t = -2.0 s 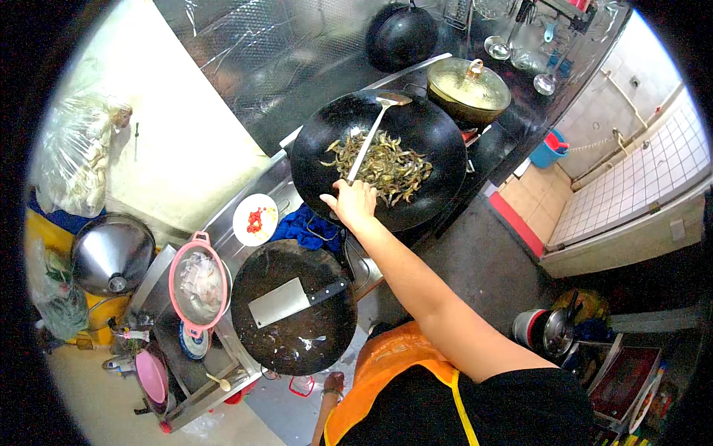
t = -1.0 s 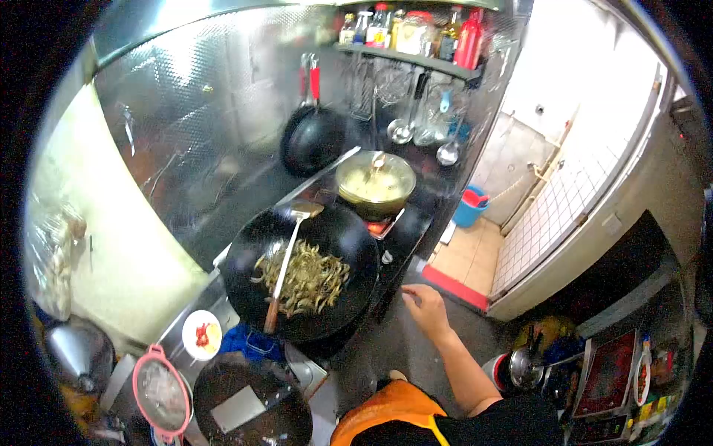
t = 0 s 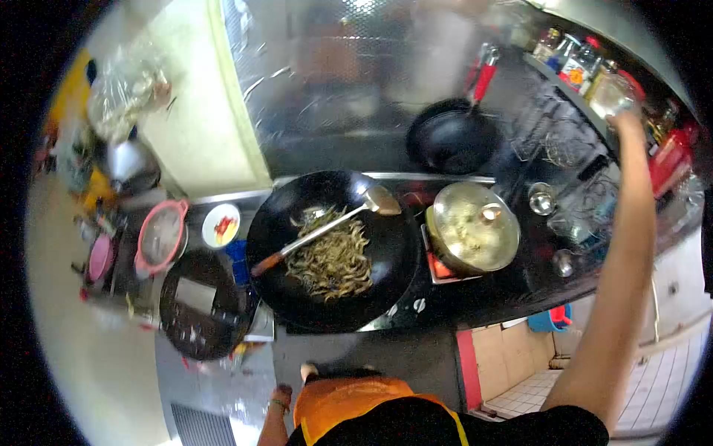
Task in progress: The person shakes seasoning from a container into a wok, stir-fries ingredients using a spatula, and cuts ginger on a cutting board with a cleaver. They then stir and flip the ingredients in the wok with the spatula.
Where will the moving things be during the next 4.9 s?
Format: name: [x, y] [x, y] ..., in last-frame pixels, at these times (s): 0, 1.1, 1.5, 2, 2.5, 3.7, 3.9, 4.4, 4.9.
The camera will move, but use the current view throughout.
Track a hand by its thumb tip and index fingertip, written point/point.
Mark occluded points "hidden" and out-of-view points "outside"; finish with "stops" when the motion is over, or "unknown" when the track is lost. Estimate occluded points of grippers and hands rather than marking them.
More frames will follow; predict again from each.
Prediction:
steel seasoning shaker: [619, 113] [305, 357] [298, 387] [296, 407] [298, 397] [302, 398] [300, 394] [355, 347] [418, 257]
left hand: [291, 390]/[289, 389] [312, 367]/[295, 339] [304, 406]/[305, 376] [288, 428]/[309, 403] [307, 420]/[302, 385] [300, 424]/[305, 385] [306, 420]/[306, 386] [333, 383]/[328, 321] [292, 260]/[287, 249]
right hand: [610, 111]/[623, 112] [282, 377]/[290, 342] [275, 409]/[267, 381] [281, 428]/[267, 404] [274, 418]/[271, 389] [286, 415]/[276, 391] [296, 435]/[283, 369] [380, 347]/[336, 341] [435, 273]/[430, 250]

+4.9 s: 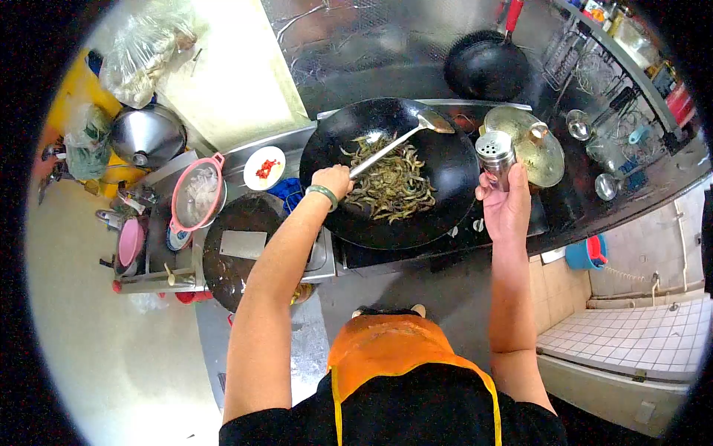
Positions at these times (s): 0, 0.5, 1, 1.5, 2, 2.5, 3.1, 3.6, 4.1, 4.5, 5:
long metal spatula with wooden handle: [388, 148] [279, 138] [229, 214] [244, 216] [251, 219] [257, 217] [277, 216] [337, 211] [340, 219] [350, 216] [396, 193]
steel seasoning shaker: [496, 156] [451, 153] [406, 104] [446, 155] [402, 117] [440, 109] [482, 136] [662, 73] [649, 61] [646, 54] hidden
left hand: [350, 184]/[342, 175] [242, 223]/[231, 217] [232, 298]/[224, 300] [242, 299]/[232, 298] [247, 304]/[237, 302] [250, 302]/[239, 301] [260, 299]/[250, 297] [299, 279]/[284, 271] [312, 295]/[299, 293] [326, 296]/[314, 295] [444, 258]/[445, 251]
right hand: [519, 165]/[506, 148] [440, 161]/[459, 142] [397, 109]/[417, 93] [438, 165]/[453, 143] [396, 127]/[412, 107] [431, 115]/[453, 101] [506, 133]/[471, 130] [649, 65]/[656, 66] [636, 51]/[652, 57] unknown

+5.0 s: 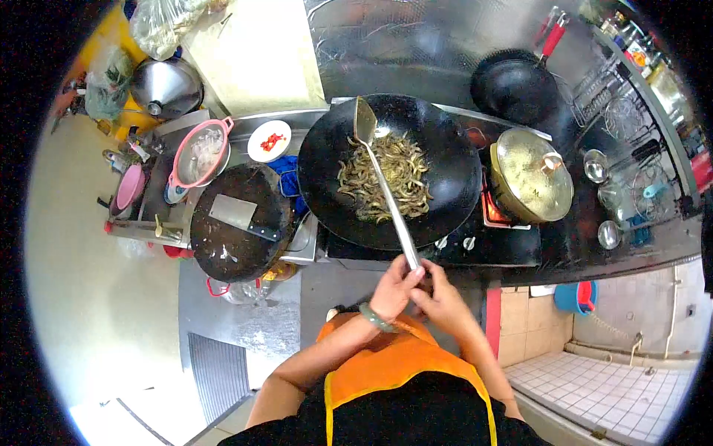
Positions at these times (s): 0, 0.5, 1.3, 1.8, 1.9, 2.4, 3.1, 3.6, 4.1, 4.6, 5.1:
long metal spatula with wooden handle: [385, 192] [411, 219] [390, 155] [404, 138] [415, 142] [388, 178] [416, 186] [394, 187] [411, 190] [369, 231] [403, 205]
pile of small dried fish: [385, 177] [385, 177] [370, 148] [369, 152] [363, 154] [362, 141] [363, 163] [364, 151] [354, 157] [321, 163] [316, 161]
left hand: [420, 268]/[423, 262] [330, 310]/[332, 304] [281, 328]/[282, 327] [285, 339]/[285, 340] [284, 340]/[285, 340] [289, 342]/[288, 342] [287, 331]/[287, 331] [292, 342]/[291, 342] [288, 330]/[288, 329] [290, 335]/[289, 337] [291, 341]/[290, 342]
right hand: [412, 291]/[424, 265] [494, 200]/[496, 194] [451, 169]/[453, 152] [467, 156]/[454, 137] [487, 157]/[473, 137] [435, 226]/[430, 199] [466, 257]/[470, 240] [445, 233]/[433, 206] [445, 255]/[447, 236] [441, 266]/[431, 233] [476, 251]/[471, 215]

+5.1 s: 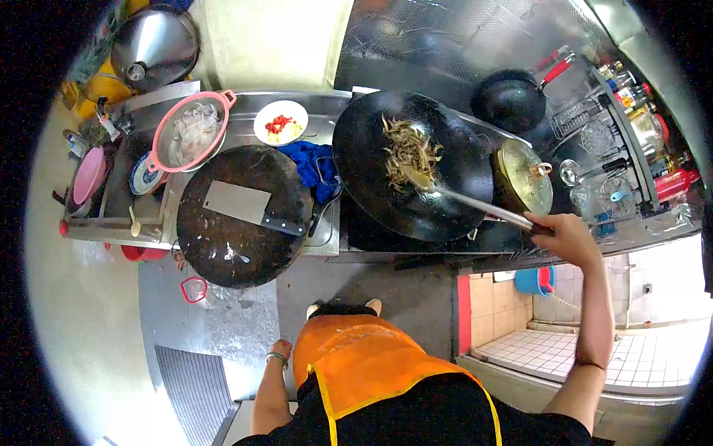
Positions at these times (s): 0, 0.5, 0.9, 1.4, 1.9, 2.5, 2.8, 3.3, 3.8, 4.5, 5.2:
long metal spatula with wooden handle: [470, 202] [431, 171] [463, 187] [462, 202] [421, 201] [460, 212] [434, 169] [464, 193] [494, 214] [454, 186] [484, 223]
pile of small dried fish: [410, 153] [400, 125] [402, 148] [401, 150] [407, 153] [411, 150] [406, 123] [409, 156] [410, 157] [404, 144] [414, 155]
left hand: [290, 344]/[287, 346] [289, 330]/[285, 329] [287, 341]/[286, 343] [289, 331]/[286, 333] [285, 338]/[284, 339] [285, 345]/[287, 345] [289, 334]/[288, 333] [289, 333]/[286, 332] [287, 331]/[287, 333] [287, 335]/[285, 336] [290, 338]/[287, 338]
right hand: [536, 240]/[528, 214] [470, 225]/[462, 199] [494, 239]/[484, 227] [506, 242]/[484, 237] [483, 236]/[474, 213] [515, 242]/[500, 218] [464, 226]/[465, 197] [498, 250]/[479, 241] [557, 236]/[543, 216] [489, 242]/[482, 227] [544, 241]/[531, 222]

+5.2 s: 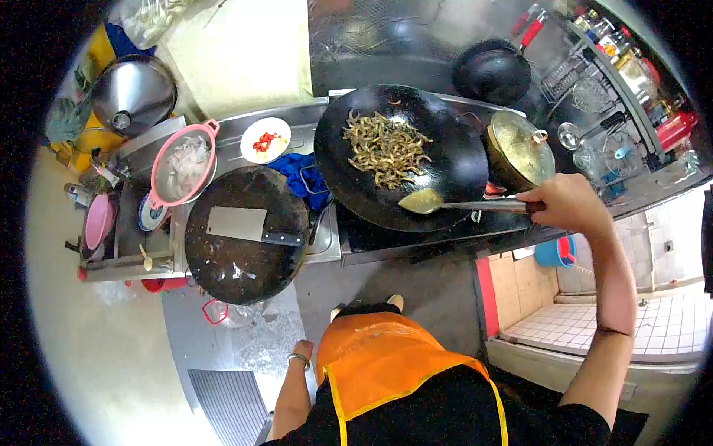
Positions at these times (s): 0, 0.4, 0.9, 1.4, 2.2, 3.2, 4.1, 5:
long metal spatula with wooden handle: [472, 205] [430, 157] [453, 170] [408, 176] [461, 177] [461, 152] [459, 163] [450, 203]
pile of small dried fish: [387, 148] [370, 125] [381, 144] [380, 138] [393, 143] [393, 133] [379, 140] [379, 140]
left hand: [312, 345]/[310, 345] [312, 346]/[311, 348] [312, 334]/[312, 335] [314, 348]/[314, 349] [312, 335]/[311, 335] [314, 340]/[314, 342] [262, 163]/[259, 163] [271, 142]/[271, 139]
right hand: [540, 214]/[523, 196] [471, 211]/[473, 184] [500, 230]/[492, 215] [449, 210]/[443, 194] [521, 232]/[513, 206] [500, 212]/[506, 198] [502, 222]/[502, 204] [465, 270]/[473, 255]

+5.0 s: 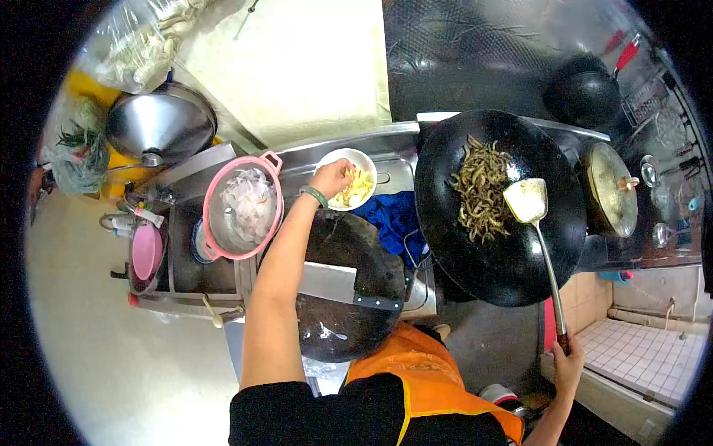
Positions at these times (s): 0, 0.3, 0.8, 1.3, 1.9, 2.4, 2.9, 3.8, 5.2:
cleaver with black handle: [342, 287] [342, 287] [342, 287] [342, 287] [342, 287] [342, 287] [342, 287] [342, 287] [376, 286]
bunch of ginger slices: [359, 185] [359, 185] [353, 183] [356, 180] [350, 181] [346, 179] [325, 199] [324, 207] [315, 288]
left hand: [350, 178]/[350, 174] [346, 176]/[345, 173] [352, 177]/[348, 168] [357, 173]/[353, 174] [351, 171]/[354, 171] [347, 171]/[351, 170] [319, 195]/[326, 194] [319, 204]/[323, 202] [306, 292]/[304, 290]
right hand: [555, 345]/[564, 327] [551, 346]/[561, 328] [562, 328]/[568, 305] [559, 319]/[566, 304] [549, 321]/[553, 308] [446, 219]/[438, 202] [337, 184]/[338, 183] [328, 208]/[332, 208] [402, 331]/[400, 312]

